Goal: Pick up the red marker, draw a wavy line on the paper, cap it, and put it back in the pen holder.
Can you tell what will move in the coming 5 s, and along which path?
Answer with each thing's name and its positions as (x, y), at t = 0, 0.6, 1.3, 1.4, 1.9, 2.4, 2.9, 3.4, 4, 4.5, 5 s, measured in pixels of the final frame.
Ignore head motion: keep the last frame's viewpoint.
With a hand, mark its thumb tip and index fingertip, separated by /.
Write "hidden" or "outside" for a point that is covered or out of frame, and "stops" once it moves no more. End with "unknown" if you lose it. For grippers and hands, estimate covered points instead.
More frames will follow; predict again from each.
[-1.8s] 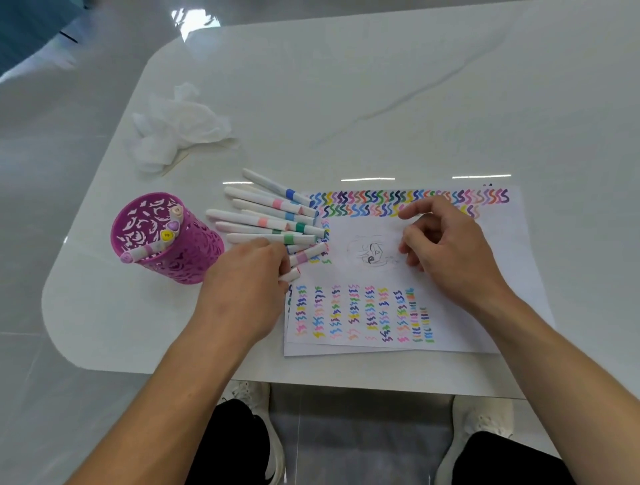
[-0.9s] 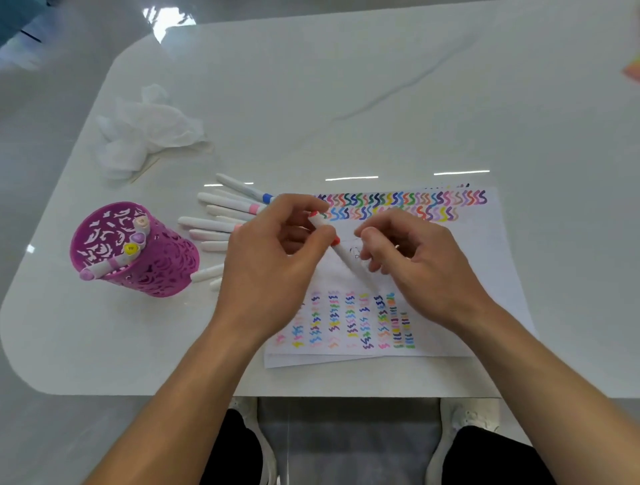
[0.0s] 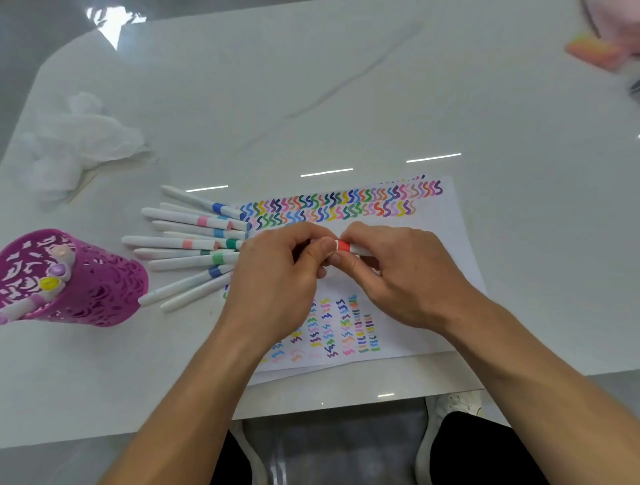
white marker with red band: (356, 249) (386, 229) (482, 211) (476, 212) (466, 217) (471, 217) (484, 210) (436, 199) (442, 196) (431, 199) (424, 210)
left hand: (325, 237)/(340, 242) (337, 220)/(343, 214) (339, 243)/(341, 237) (339, 246)/(340, 239) (338, 246)/(342, 242) (339, 244)/(343, 238) (340, 244)/(343, 237) (325, 249)/(325, 242) (314, 247)/(311, 238) (326, 229)/(325, 224) (320, 219)/(335, 215)
right hand: (332, 248)/(347, 255) (389, 226)/(386, 205) (451, 186)/(432, 199) (445, 196)/(438, 196) (434, 202)/(445, 208) (434, 206)/(449, 214) (447, 199)/(458, 204) (420, 196)/(415, 166) (428, 202)/(425, 168) (404, 188)/(393, 169) (392, 197)/(374, 198)

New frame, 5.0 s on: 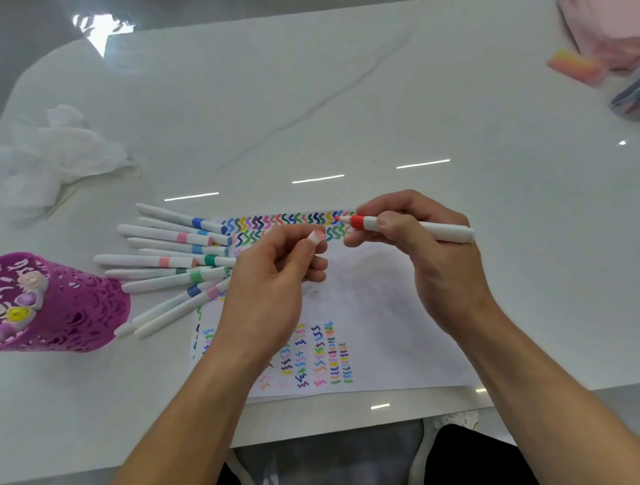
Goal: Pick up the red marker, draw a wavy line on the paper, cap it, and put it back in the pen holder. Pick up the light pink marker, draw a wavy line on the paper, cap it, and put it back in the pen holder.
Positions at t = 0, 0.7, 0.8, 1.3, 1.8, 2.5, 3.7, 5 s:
white marker with red band: (415, 229) (390, 233) (390, 232) (373, 231) (260, 226) outside (36, 280) (36, 280)
white marker with light pink band: (184, 309) (184, 309) (184, 309) (184, 309) (184, 309) (184, 309) (184, 309) (310, 264)
left hand: (310, 238)/(325, 233) (317, 243)/(343, 233) (320, 245)/(341, 236) (305, 243)/(320, 235) (237, 231)/(229, 217) outside (182, 289)/(185, 279) (283, 250)/(278, 220)
right hand: (382, 216)/(364, 217) (363, 224)/(353, 243) (355, 223)/(357, 236) (341, 226)/(346, 240) (304, 244)/(309, 244) (301, 259)/(305, 276) (304, 261)/(306, 276) (281, 296)/(286, 267)

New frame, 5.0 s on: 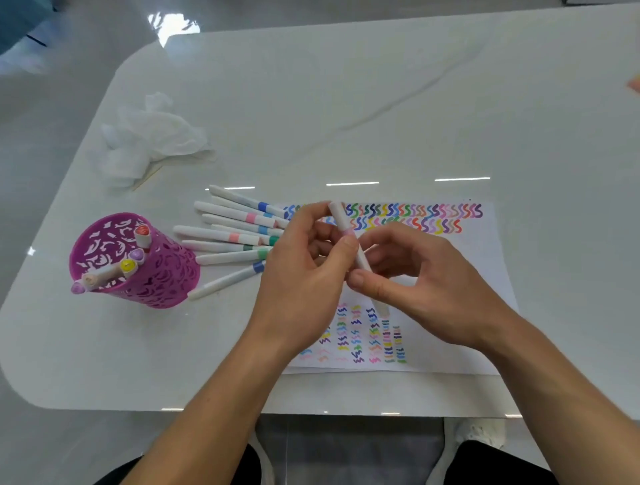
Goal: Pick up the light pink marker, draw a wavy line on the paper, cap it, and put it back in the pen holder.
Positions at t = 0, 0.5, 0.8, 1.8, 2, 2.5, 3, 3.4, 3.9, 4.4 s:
white marker with light pink band: (360, 258) (443, 252) (464, 252) (464, 260) (463, 258) (447, 267) (462, 256) (514, 241) (566, 225) (545, 230)
left hand: (352, 236)/(351, 208) (394, 256)/(398, 250) (408, 248)/(418, 253) (403, 248)/(414, 247) (401, 247)/(414, 252) (405, 250)/(411, 271) (404, 239)/(411, 252) (389, 246)/(395, 234) (383, 249)/(388, 246) (379, 249)/(386, 247)
right hand: (349, 277)/(352, 253) (403, 257)/(401, 257) (412, 256)/(415, 265) (408, 264)/(438, 282) (417, 261)/(432, 278) (401, 270)/(424, 284) (412, 260)/(422, 272) (469, 229)/(457, 224) (500, 212)/(487, 219) (477, 222)/(498, 235)

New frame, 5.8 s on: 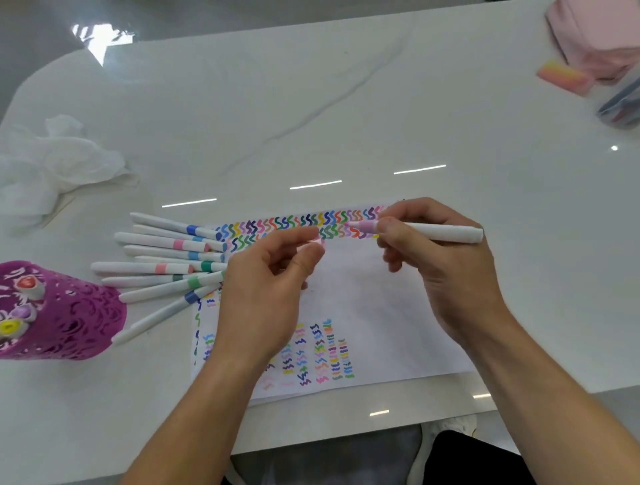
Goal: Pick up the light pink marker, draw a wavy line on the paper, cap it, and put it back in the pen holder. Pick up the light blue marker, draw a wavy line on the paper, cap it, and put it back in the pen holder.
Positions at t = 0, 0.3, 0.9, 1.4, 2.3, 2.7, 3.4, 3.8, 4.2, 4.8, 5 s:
white marker with light pink band: (422, 231) (383, 237) (350, 242) (350, 243) (157, 239) (29, 238) (27, 266) (26, 279) (26, 288) stops
white marker with light blue band: (162, 314) (162, 314) (162, 314) (162, 314) (162, 314) (162, 314) (162, 314) (162, 314) (162, 314) (202, 301) (232, 287)
left hand: (316, 243)/(319, 231) (289, 252)/(302, 242) (280, 256)/(295, 248) (283, 251)/(294, 242) (154, 231)/(132, 226) outside outside (56, 283)/(29, 243) (170, 296)/(176, 279) (188, 303)/(184, 296) (225, 290)/(224, 281)
right hand: (380, 224)/(381, 225) (349, 232)/(347, 240) (316, 237)/(309, 244) (321, 237)/(314, 239) (317, 245)/(321, 255) (306, 256)/(307, 264) (297, 260)/(299, 266) (292, 260)/(293, 269) (298, 261)/(299, 270) (297, 272)/(299, 280) (298, 273)/(300, 281)

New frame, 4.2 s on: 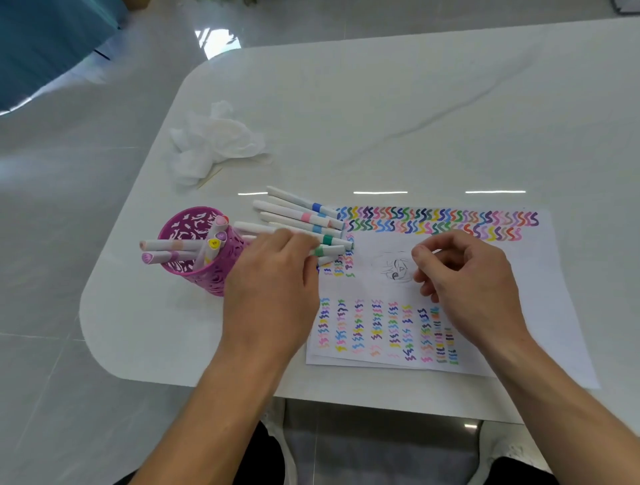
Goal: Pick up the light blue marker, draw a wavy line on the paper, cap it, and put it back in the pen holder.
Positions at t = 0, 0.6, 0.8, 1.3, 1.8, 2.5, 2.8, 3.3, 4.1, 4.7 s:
white marker with light blue band: (324, 261) (326, 266) (360, 257) (427, 266) (498, 263) (510, 267) (510, 269) (553, 250) (602, 249) (593, 248)
left hand: (311, 255)/(315, 242) (312, 267)/(310, 260) (350, 261)/(349, 252) (417, 253)/(418, 205) (453, 243)/(455, 246) (456, 249)/(477, 256) (451, 245)/(473, 250) (444, 244)/(453, 233) (433, 264)/(445, 250) (432, 267)/(442, 253)
right hand: (416, 247)/(418, 255) (411, 258)/(413, 265) (413, 258)/(416, 265) (424, 259)/(413, 257) (458, 263)/(455, 262) (471, 260)/(482, 283) (465, 259)/(499, 295) (541, 234)/(537, 212) (550, 235)/(568, 239) (544, 235)/(561, 244)

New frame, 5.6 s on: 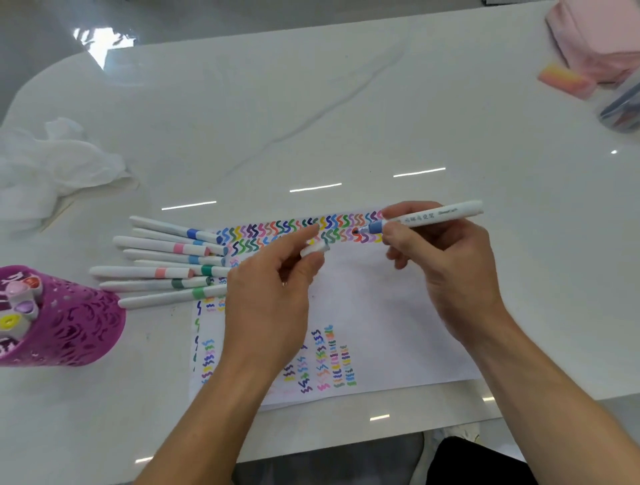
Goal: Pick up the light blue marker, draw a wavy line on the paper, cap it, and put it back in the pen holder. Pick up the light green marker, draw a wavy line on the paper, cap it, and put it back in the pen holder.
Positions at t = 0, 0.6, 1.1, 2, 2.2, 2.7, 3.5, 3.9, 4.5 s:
white marker with light blue band: (422, 218) (380, 237) (368, 242) (180, 242) (96, 236) (7, 263) (30, 281) (39, 288) (39, 288)
left hand: (318, 251)/(322, 228) (309, 261)/(327, 247) (307, 265)/(329, 270) (170, 243)/(166, 226) (57, 252)/(55, 208) outside (129, 286)/(136, 250) (204, 297)/(215, 271) (220, 294)/(219, 283)
right hand: (388, 222)/(382, 217) (355, 235)/(346, 241) (346, 242)/(335, 247) (311, 266)/(320, 283) (304, 272)/(314, 284) (281, 287)/(295, 294) (291, 281)/(302, 292) (301, 279)/(313, 291) (333, 261)/(344, 278)

